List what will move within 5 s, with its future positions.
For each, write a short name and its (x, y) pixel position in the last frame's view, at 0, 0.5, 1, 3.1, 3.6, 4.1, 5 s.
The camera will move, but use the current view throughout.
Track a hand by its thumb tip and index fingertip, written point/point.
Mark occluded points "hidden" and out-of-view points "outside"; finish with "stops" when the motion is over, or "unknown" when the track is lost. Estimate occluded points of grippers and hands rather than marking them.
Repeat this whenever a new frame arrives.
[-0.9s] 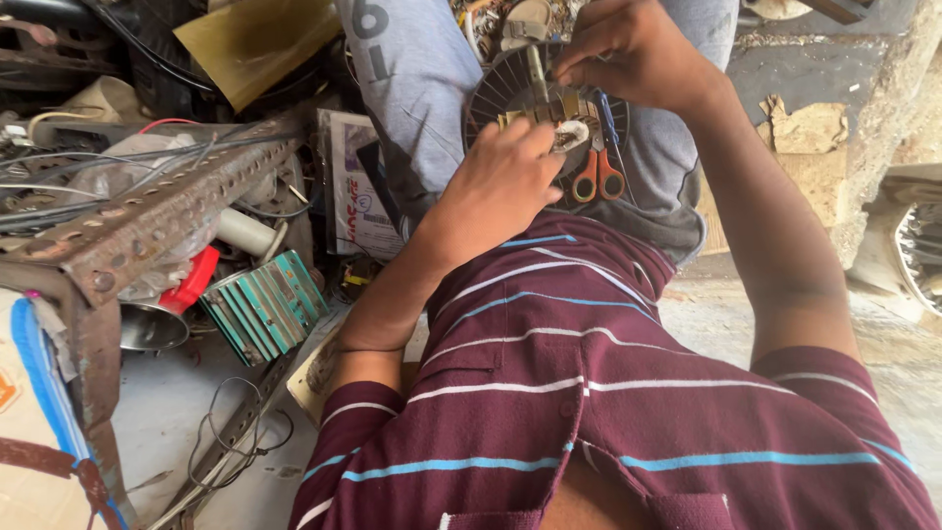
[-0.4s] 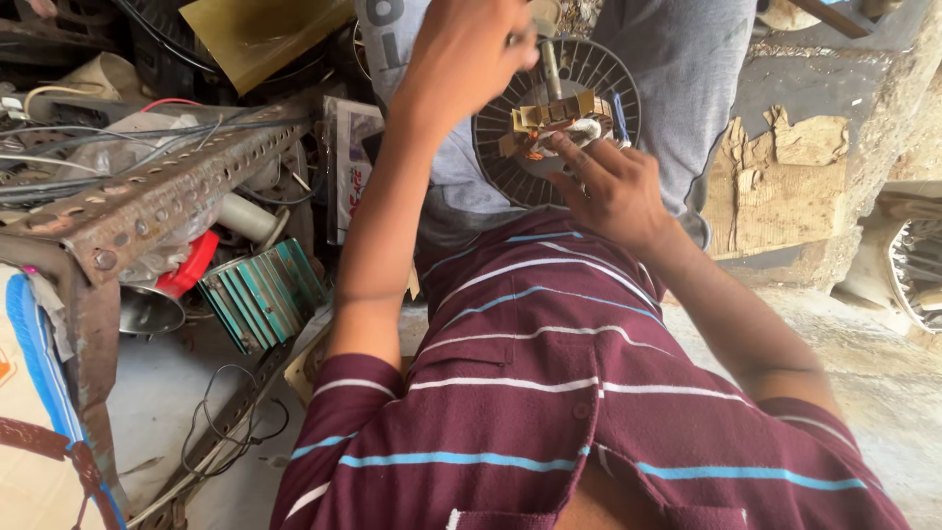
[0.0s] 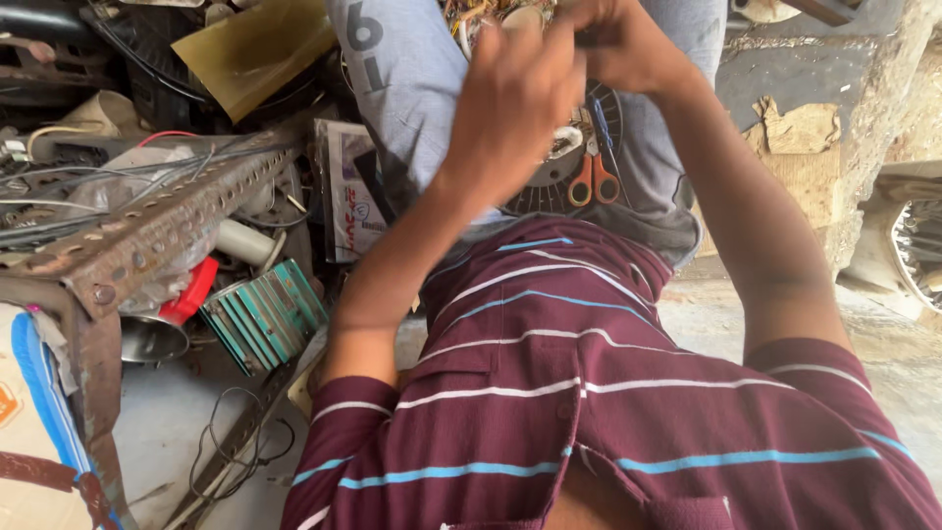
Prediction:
left hand: (552, 88)/(550, 83) (510, 88)/(488, 94) (551, 13)/(551, 19) (564, 167)/(554, 162) (500, 100)/(491, 98) (556, 131)/(554, 128) (547, 74)/(547, 57)
right hand: (549, 64)/(542, 51) (536, 185)/(537, 148) (548, 66)/(543, 51) (561, 90)/(555, 85) (549, 182)/(545, 158) (565, 77)/(565, 71) (547, 56)/(541, 40)

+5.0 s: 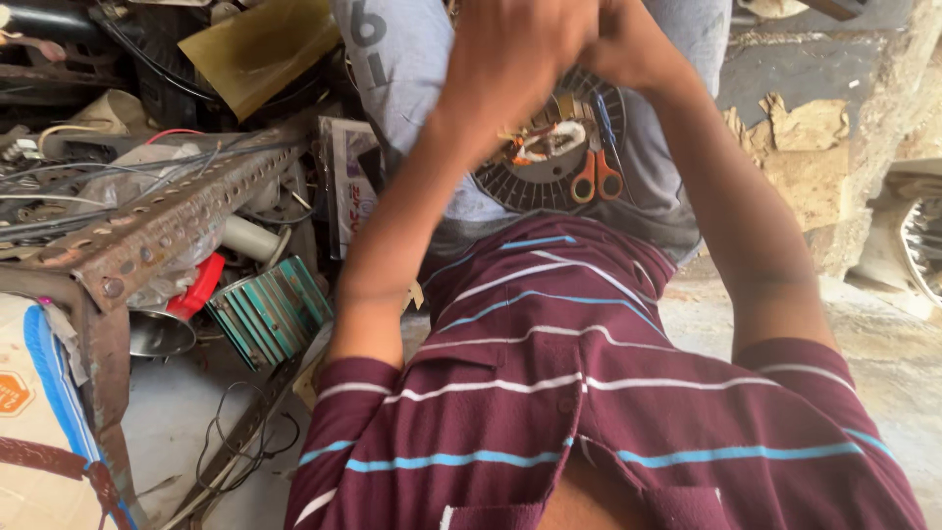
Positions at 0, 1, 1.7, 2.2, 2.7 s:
left hand: (552, 70)/(552, 53) (542, 135)/(527, 135) unknown
right hand: (552, 52)/(546, 36) (554, 74)/(550, 58) (567, 83)/(577, 51) (567, 159)/(555, 148) (564, 50)/(572, 34)

